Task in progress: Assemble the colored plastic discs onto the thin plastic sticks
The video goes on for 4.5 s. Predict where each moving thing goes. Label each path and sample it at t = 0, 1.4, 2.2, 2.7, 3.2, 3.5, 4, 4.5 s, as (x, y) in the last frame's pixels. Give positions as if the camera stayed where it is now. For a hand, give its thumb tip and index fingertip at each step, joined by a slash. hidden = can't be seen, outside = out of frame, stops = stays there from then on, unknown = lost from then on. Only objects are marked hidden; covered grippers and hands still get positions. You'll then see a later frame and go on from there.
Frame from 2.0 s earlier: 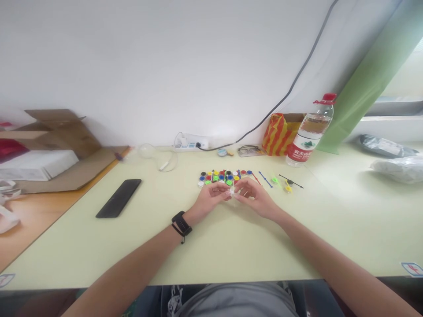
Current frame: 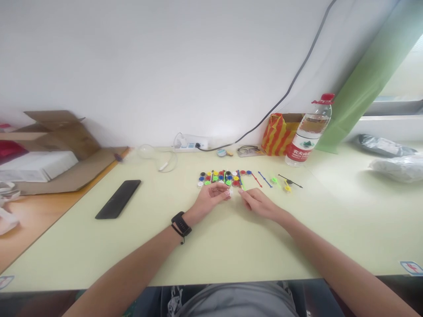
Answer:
white plastic disc with stick: (231, 191) (231, 192) (232, 191) (235, 190) (264, 173) (272, 172) hidden hidden
right hand: (238, 191)/(246, 209) (235, 197)/(235, 195) (234, 197)/(238, 196) (237, 195)/(243, 202) (267, 176)/(268, 181) (275, 176)/(276, 181) (268, 180)/(266, 181) (266, 179)/(266, 183)

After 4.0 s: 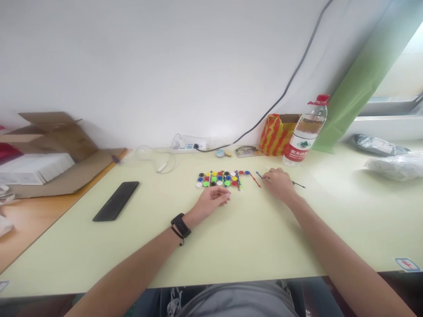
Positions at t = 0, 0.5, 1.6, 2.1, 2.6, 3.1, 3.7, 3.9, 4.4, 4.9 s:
thin blue plastic stick: (260, 176) (259, 179) (262, 169) (256, 171) (256, 176) (253, 189) (237, 201) (237, 202) (224, 196) (223, 197)
blue plastic disc: (247, 173) (247, 173) (247, 173) (247, 173) (247, 173) (246, 193) (228, 205) (229, 205) (227, 198) (231, 199)
left hand: (232, 195)/(230, 196) (232, 196)/(230, 196) (233, 197)/(231, 198) (233, 197)/(231, 198) (233, 197)/(231, 198) (235, 202)/(234, 198) (237, 210)/(240, 206) (237, 214)/(236, 209) (236, 203)/(236, 197) (238, 204)/(241, 199)
right hand: (266, 180)/(264, 181) (265, 179)/(264, 183) (262, 171)/(260, 171) (258, 175)/(254, 177) (260, 180)/(251, 178) (259, 186)/(259, 192) (243, 203)/(239, 208) (243, 202)/(240, 207) (236, 200)/(233, 197) (234, 202)/(234, 200)

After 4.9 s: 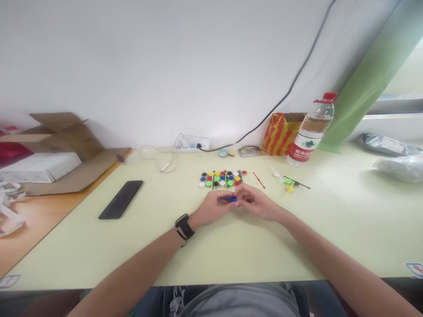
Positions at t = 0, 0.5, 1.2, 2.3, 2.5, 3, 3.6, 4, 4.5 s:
thin blue plastic stick: (226, 198) (224, 199) (226, 199) (235, 195) (235, 195) (234, 194) (232, 192) stops
blue plastic disc: (233, 199) (233, 197) (233, 199) (234, 193) (233, 193) (231, 190) stops
left hand: (241, 205)/(244, 199) (237, 201)/(239, 196) (237, 204)/(238, 198) (234, 196)/(234, 190) (234, 196)/(233, 191) (233, 194)/(231, 189) (232, 193)/(231, 188) (230, 190)/(229, 189) (230, 189)/(229, 189)
right hand: (237, 202)/(237, 200) (238, 199)/(238, 195) (240, 195)/(238, 189) (242, 193)/(255, 202) (238, 197)/(241, 195) (236, 194)/(234, 192) (235, 195)/(236, 196) (236, 194)/(234, 190) (241, 185)/(248, 198)

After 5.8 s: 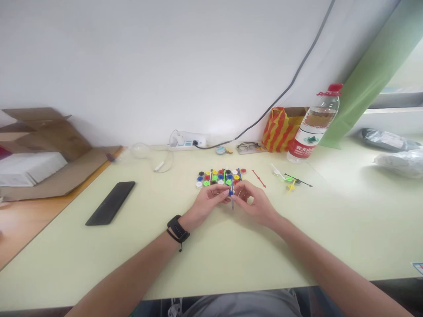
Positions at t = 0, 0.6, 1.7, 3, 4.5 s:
right hand: (234, 198)/(234, 194) (239, 192)/(241, 203) (237, 198)/(232, 186) (238, 199)/(246, 169) (235, 196)/(238, 198)

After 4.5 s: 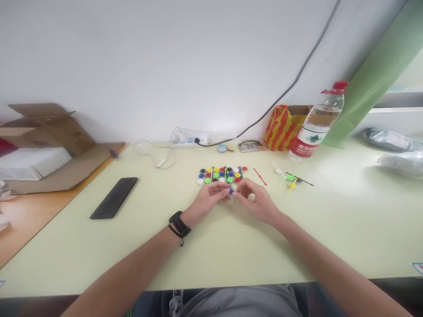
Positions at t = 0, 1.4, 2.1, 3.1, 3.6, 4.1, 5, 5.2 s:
thin blue plastic stick: (232, 192) (233, 190) (232, 190) (232, 192) (231, 192) (232, 191) (248, 179) (274, 159)
blue plastic disc: (231, 192) (231, 191) (230, 191) (230, 192) (230, 191) (231, 190) (248, 177) (273, 163)
right hand: (236, 194)/(239, 195) (237, 195)/(231, 186) (238, 196)/(234, 178) (236, 197)/(236, 194) (238, 195)/(244, 166) (234, 196)/(247, 203) (251, 180)/(248, 178) (276, 166)/(273, 164)

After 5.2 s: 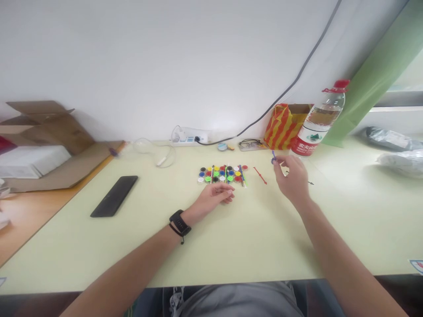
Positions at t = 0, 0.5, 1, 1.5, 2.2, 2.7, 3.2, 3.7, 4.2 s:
thin blue plastic stick: (274, 158) (277, 167) (281, 176) stops
blue plastic disc: (274, 161) (276, 167) (278, 172) (280, 177) stops
thin red plastic stick: (260, 175) (260, 175) (262, 178) (260, 175) (262, 168) (256, 169) (253, 170) (263, 175) (243, 198)
red plastic disc: (245, 167) (245, 167) (245, 167) (245, 167) (245, 167) (245, 167) (245, 167) (256, 175) (234, 202)
left hand: (235, 192)/(235, 192) (235, 193)/(235, 193) (236, 193)/(235, 194) (236, 194)/(235, 194) (237, 194)/(236, 195) (237, 196)/(236, 195) (237, 196)/(237, 196) (230, 191)/(229, 201) (240, 206)/(241, 205)
right hand: (276, 165)/(274, 162) (266, 178)/(262, 173) (264, 184)/(263, 188) (260, 187)/(256, 178) (258, 185)/(260, 169) (264, 176)/(257, 172) (262, 182)/(251, 174) (272, 178)/(268, 183) (254, 195)/(255, 201)

